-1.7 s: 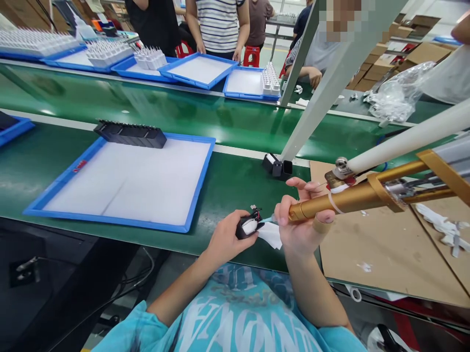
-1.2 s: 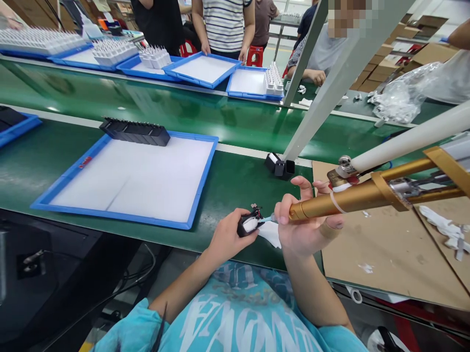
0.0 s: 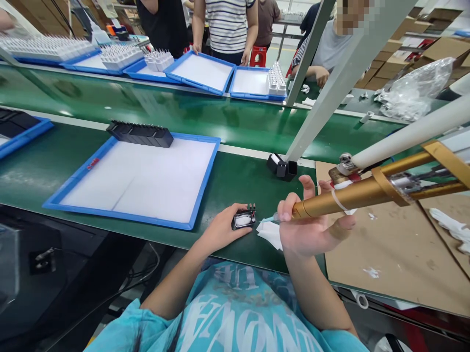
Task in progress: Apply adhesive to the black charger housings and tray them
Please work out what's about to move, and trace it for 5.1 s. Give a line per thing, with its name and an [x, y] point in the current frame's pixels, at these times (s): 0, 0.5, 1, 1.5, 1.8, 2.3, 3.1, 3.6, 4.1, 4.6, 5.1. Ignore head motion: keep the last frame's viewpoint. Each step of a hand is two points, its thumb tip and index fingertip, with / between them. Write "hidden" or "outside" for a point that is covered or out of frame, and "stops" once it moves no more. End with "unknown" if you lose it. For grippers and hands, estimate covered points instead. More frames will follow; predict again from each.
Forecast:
gold adhesive dispenser: [365, 192] [376, 200] [379, 202] [379, 203] [381, 202] [381, 204] [375, 204] [379, 201] [380, 207] [387, 209] [388, 214]
black charger housing: [243, 219] [247, 211] [254, 218] [250, 219] [251, 221] [250, 218] [193, 163] [184, 151] [174, 139] stops
black charger housing: [275, 163] [275, 163] [275, 163] [275, 163] [275, 163] [275, 163] [275, 163] [275, 163] [273, 160] [247, 213] [256, 216]
left hand: [250, 228]/[249, 209] [250, 215]/[254, 207] [251, 221]/[259, 204] [252, 218]/[256, 215] [250, 224]/[254, 210] [243, 207]/[250, 202] [198, 165]/[189, 149] [186, 136]/[175, 114] [271, 168]/[273, 159] [248, 223]/[242, 210] [260, 225]/[270, 215]
right hand: [355, 213]/[319, 184] [365, 219]/[334, 191] [371, 220]/[342, 192] [372, 220]/[342, 193] [373, 220]/[345, 192] [373, 222]/[347, 194] [375, 220]/[359, 190] [367, 221]/[355, 195] [373, 228]/[358, 199] [379, 233]/[365, 198] [382, 239]/[363, 203]

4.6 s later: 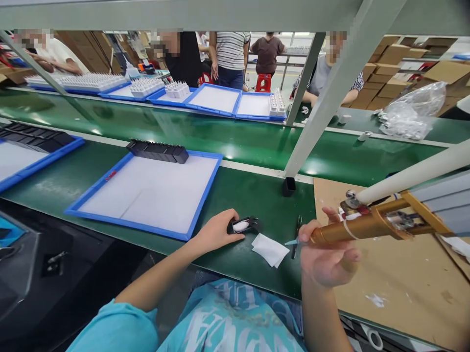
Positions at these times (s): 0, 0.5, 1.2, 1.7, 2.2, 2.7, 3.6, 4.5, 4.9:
gold adhesive dispenser: [365, 226] [363, 232] [352, 223] [323, 210] [320, 212] [320, 214] [314, 216] [349, 204] [369, 181]
black charger housing: [242, 226] [251, 230] [242, 231] [240, 236] [241, 237] [240, 239] [250, 240] [243, 223] [253, 219]
left hand: [243, 236]/[239, 224] [255, 240]/[265, 230] [248, 246]/[251, 217] [243, 244]/[241, 225] [247, 244]/[244, 226] [246, 245]/[243, 228] [258, 246]/[256, 227] [248, 233]/[247, 215] [255, 226]/[261, 211]
right hand: [359, 249]/[347, 215] [361, 255]/[345, 220] [342, 240]/[329, 212] [308, 226]/[296, 199] [308, 229]/[294, 197] [311, 231]/[291, 212] [303, 234]/[286, 208] [316, 215]/[320, 201] [322, 206]/[342, 192]

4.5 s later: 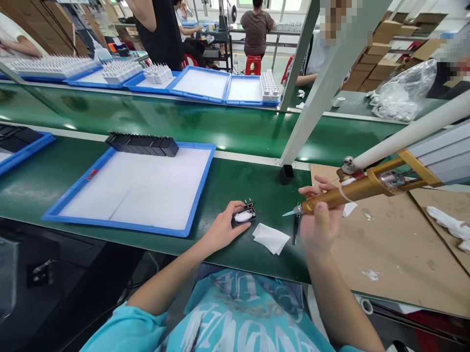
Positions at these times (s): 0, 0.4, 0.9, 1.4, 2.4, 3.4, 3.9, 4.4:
gold adhesive dispenser: [360, 189] [372, 164] [380, 131] stops
black charger housing: [243, 215] [251, 210] [249, 210] [247, 207] [254, 211] [253, 209] [253, 209] [249, 210]
black tweezers: [296, 225] [296, 225] [301, 216] [298, 205] [260, 208] [255, 209] [254, 210] [269, 210]
left hand: [248, 224]/[247, 206] [255, 216]/[260, 201] [254, 213]/[254, 201] [252, 210]/[252, 199] [258, 220]/[262, 201] [256, 217]/[260, 198] [255, 218]/[260, 199] [253, 216]/[257, 200]
right hand: [320, 202]/[323, 187] [322, 192]/[341, 176] [301, 230]/[286, 222] [285, 217]/[288, 212] [268, 225]/[263, 219] [268, 227]/[262, 222] stops

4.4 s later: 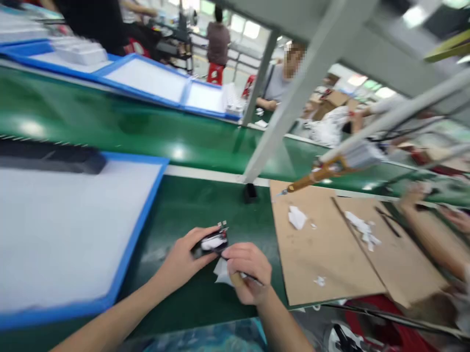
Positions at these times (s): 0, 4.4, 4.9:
black tweezers: [239, 268] [242, 252] [246, 253]
right hand: [233, 270]/[226, 268] [228, 257]/[234, 247] [235, 256]/[238, 248]

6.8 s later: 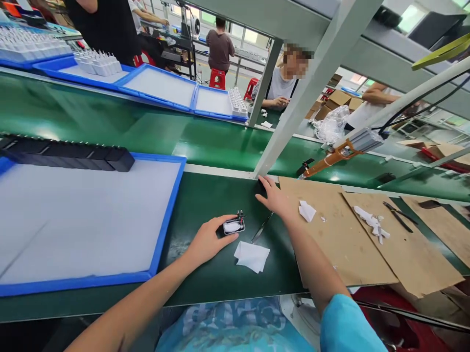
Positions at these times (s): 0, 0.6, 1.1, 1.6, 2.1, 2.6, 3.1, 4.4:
black charger housing: [232, 226] [231, 228] [235, 228] [239, 223] [237, 222] [237, 230] hidden [201, 236]
empty black charger shell: [261, 187] [265, 212] [265, 214] [267, 216] [267, 216] [267, 216] [266, 216] [264, 214]
left hand: [235, 234]/[237, 217] [237, 238]/[235, 213] [234, 226]/[237, 210] [239, 225]/[246, 216] [233, 223]/[246, 214] [240, 229]/[244, 215] [242, 238]/[241, 226] [185, 201]/[206, 217]
right hand: [259, 191]/[260, 177] [258, 219]/[260, 201] [262, 219]/[261, 203] [263, 221]/[261, 204] [263, 221]/[261, 205] [263, 220]/[261, 205] [262, 221]/[260, 205] [262, 222]/[257, 220]

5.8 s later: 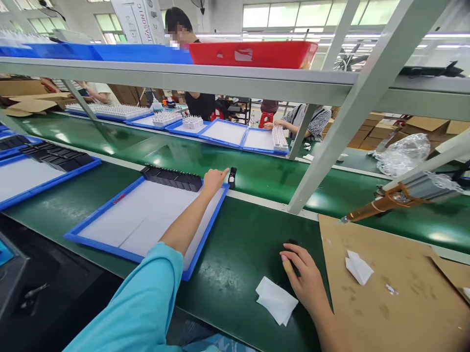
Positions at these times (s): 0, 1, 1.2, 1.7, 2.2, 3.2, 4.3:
gold adhesive dispenser: [382, 203] [382, 203] [382, 203] [382, 203] [382, 203] [345, 269] [331, 261]
empty black charger shell: [292, 249] [296, 251] [294, 250] [304, 249] [300, 250] [300, 250] hidden
black charger housing: [232, 178] [253, 241] [251, 242] [244, 257] [247, 258] [255, 276] [262, 276]
left hand: [229, 172]/[223, 176] [248, 234]/[258, 227] [246, 233]/[255, 225] [246, 266]/[245, 230] [250, 249]/[251, 244] [259, 286]/[254, 271] [268, 284]/[262, 268]
right hand: [285, 260]/[281, 256] [285, 262]/[280, 252] [286, 258]/[286, 245] [301, 253]/[300, 239] [377, 223]/[420, 214] [329, 275]/[313, 247] [326, 278]/[303, 236]

